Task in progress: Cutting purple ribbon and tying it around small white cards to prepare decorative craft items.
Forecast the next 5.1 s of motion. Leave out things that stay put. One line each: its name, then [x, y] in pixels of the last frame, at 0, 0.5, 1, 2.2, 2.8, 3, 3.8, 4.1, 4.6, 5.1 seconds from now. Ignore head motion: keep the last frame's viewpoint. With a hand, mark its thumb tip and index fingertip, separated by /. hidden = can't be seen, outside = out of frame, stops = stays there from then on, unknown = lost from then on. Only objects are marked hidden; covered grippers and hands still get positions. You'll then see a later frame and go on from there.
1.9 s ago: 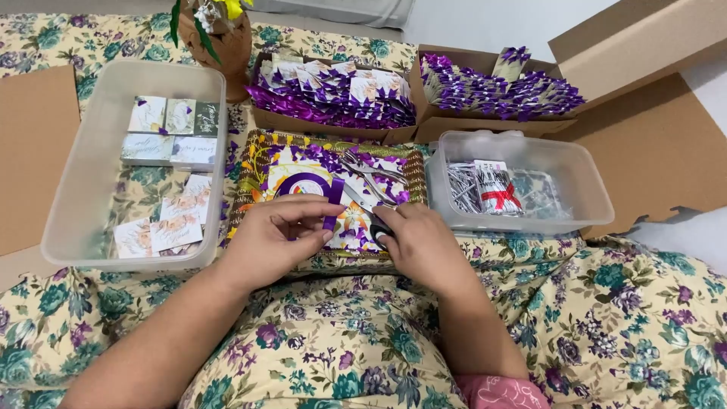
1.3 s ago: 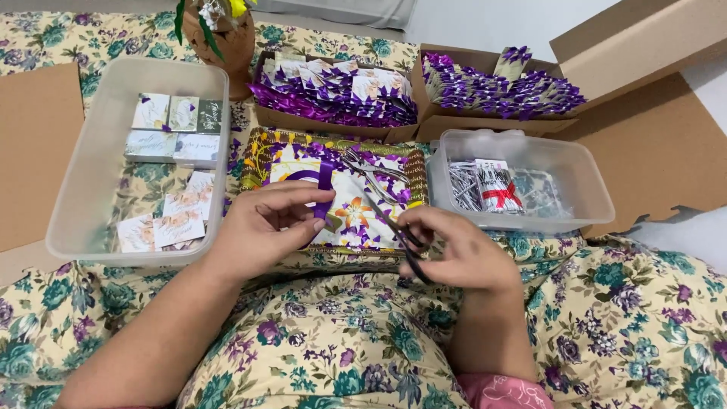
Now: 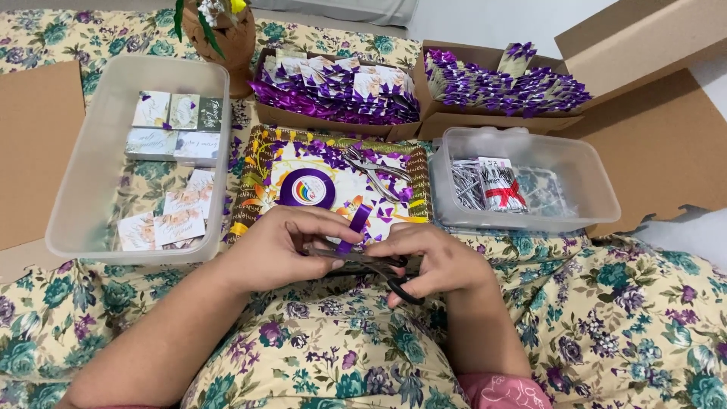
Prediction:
black-handled scissors: [368, 261] [402, 258] [402, 192] [397, 201] [401, 201] [398, 201] [398, 200] [396, 228] [395, 216] [374, 242]
piece of purple ribbon: [356, 225] [334, 182] [358, 208] [341, 223] [342, 228] [341, 226] [353, 237] [350, 234] [345, 233] [323, 233]
left hand: [335, 266]/[352, 240] [335, 214]/[341, 187] [360, 233]/[369, 207] [342, 224]/[341, 186] [348, 235]/[347, 195] [347, 232]/[348, 197] [347, 239]/[355, 232] [343, 234]/[349, 228] [345, 236]/[347, 232] [336, 241]/[340, 239]
right hand: [392, 308]/[366, 259] [393, 296]/[368, 243] [363, 219]/[381, 198] [363, 238]/[373, 212] [371, 232]/[379, 210] [366, 236]/[376, 211] [366, 233]/[378, 213] [360, 241]/[378, 217] [363, 241]/[373, 214] [377, 286]/[372, 239]

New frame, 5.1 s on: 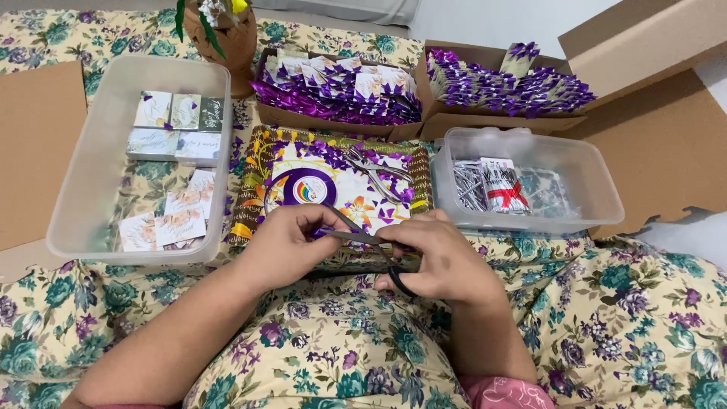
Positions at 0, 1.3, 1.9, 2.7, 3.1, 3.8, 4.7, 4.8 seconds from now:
black-handled scissors: [375, 242] [377, 238] [375, 212] [368, 210] stops
piece of purple ribbon: [324, 233] [326, 231] [331, 225] [363, 246] [356, 256] [362, 257] [364, 239] [362, 235]
left hand: [337, 240]/[341, 239] [340, 239]/[345, 233] [333, 227]/[339, 216] [346, 252]/[344, 254] [348, 256]/[341, 262] [346, 264]/[346, 264] [352, 243]/[354, 232] [352, 237]/[352, 227]
right hand: [378, 286]/[373, 239] [376, 260]/[378, 235] [394, 235]/[391, 218] [379, 240]/[374, 240] [365, 254]/[362, 247] [381, 249]/[376, 247] [368, 254]/[373, 242] [367, 248]/[373, 238]

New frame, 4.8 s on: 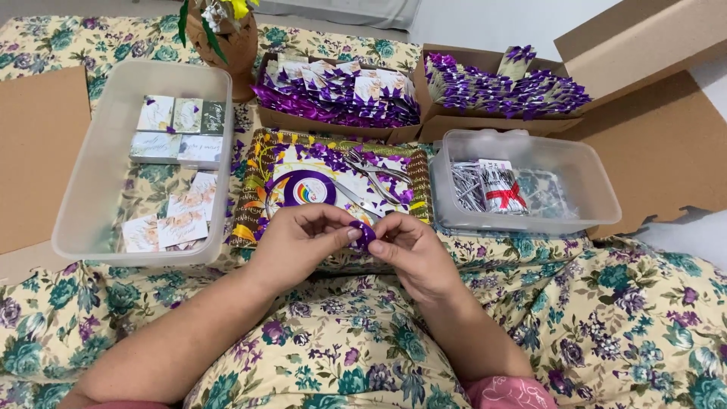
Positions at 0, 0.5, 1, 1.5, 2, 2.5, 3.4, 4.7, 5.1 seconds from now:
piece of purple ribbon: [362, 235] [359, 231] [360, 235] [358, 241] [362, 248] [363, 247] [324, 218] [352, 238] [352, 237]
left hand: [353, 237]/[353, 227] [355, 238]/[352, 226] [353, 247]/[350, 219] [354, 253]/[354, 229] [357, 256]/[359, 236] [353, 255]/[356, 240] [323, 219]/[321, 204] [351, 243]/[351, 228] [350, 242]/[350, 228]
right hand: [368, 249]/[374, 239] [367, 244]/[369, 231] [368, 240]/[370, 219] [368, 240]/[366, 231] [374, 243]/[372, 240] [371, 251]/[369, 238] [421, 205]/[416, 190] [467, 197]/[467, 194] [484, 177]/[482, 176]

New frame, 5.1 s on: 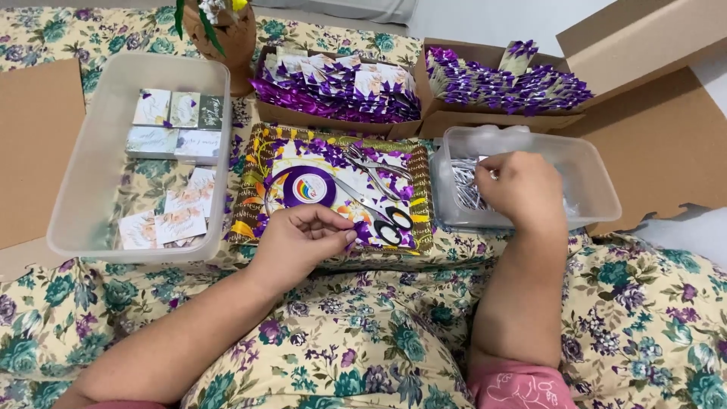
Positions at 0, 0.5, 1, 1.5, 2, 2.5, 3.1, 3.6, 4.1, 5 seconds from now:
silver twist tie: hidden [482, 169] [431, 182] [351, 215] [352, 228] [351, 232] [355, 243] [358, 258] [360, 261] [345, 241]
left hand: [350, 240]/[350, 226] [348, 241]/[349, 227] [350, 240]/[352, 227] [344, 234]/[343, 220] [340, 233]/[342, 217] [343, 240]/[345, 225] [344, 243]/[346, 230] [342, 240]/[344, 223] [344, 245]/[344, 221] [338, 231]/[338, 207]
right hand: [484, 175]/[482, 173] [488, 178]/[491, 174] [443, 195]/[429, 182] [357, 232]/[355, 216] [354, 235]/[348, 206] [357, 235]/[357, 215] [358, 235]/[352, 219] [361, 236]/[355, 231] [362, 238]/[353, 233] [343, 249]/[349, 241]

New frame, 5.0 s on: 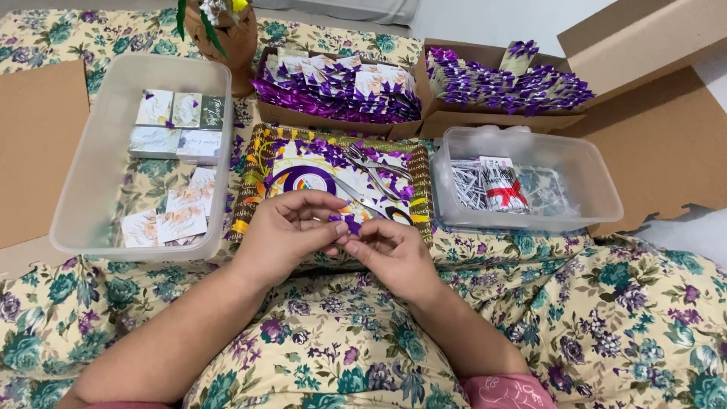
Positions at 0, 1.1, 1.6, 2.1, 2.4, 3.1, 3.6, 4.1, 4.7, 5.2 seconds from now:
silver twist tie: [346, 240] [344, 239] [342, 237] [347, 241] [347, 242] [355, 242] [353, 239] [362, 263] [363, 265] [365, 253]
left hand: [339, 230]/[339, 206] [342, 229]/[337, 200] [340, 222]/[329, 185] [339, 229]/[344, 225] [341, 228]/[344, 222] [334, 220]/[340, 210] [342, 239]/[342, 228] [347, 247]/[348, 231] [352, 251]/[354, 235] [346, 240]/[345, 228]
right hand: [344, 248]/[350, 240] [346, 259]/[346, 252] [343, 260]/[343, 252] [349, 262]/[350, 253] [349, 266]/[348, 259] [357, 262]/[357, 255] [355, 244]/[352, 224] [363, 233]/[361, 230] [365, 232]/[363, 232] [358, 237]/[359, 223]

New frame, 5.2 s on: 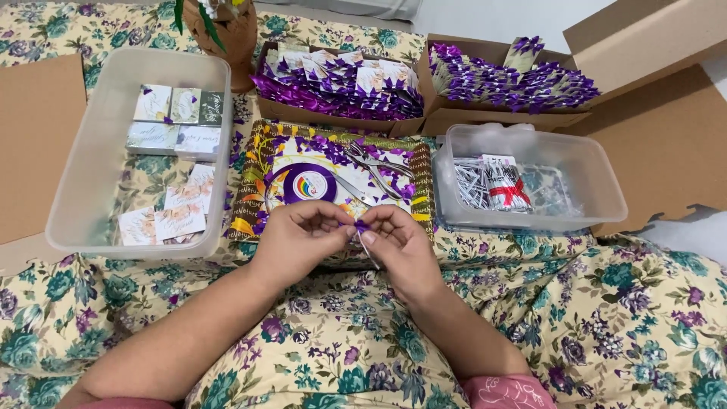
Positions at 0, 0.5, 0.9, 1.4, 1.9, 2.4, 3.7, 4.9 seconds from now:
piece of purple ribbon: [360, 227] [356, 228] [362, 227] [362, 231] [362, 226] [363, 225] [376, 245] [367, 231]
left hand: [349, 237]/[348, 224] [353, 233]/[350, 223] [339, 219]/[347, 215] [344, 235]/[350, 233] [352, 232]/[357, 231] [350, 230]/[356, 226] [359, 247]/[364, 240] [355, 228]/[363, 215]
right hand: [361, 234]/[362, 220] [350, 241]/[354, 232] [363, 237]/[365, 230] [362, 248]/[363, 237] [368, 235]/[367, 236] [371, 230]/[368, 229] [383, 228]/[373, 217] [369, 233]/[363, 229]

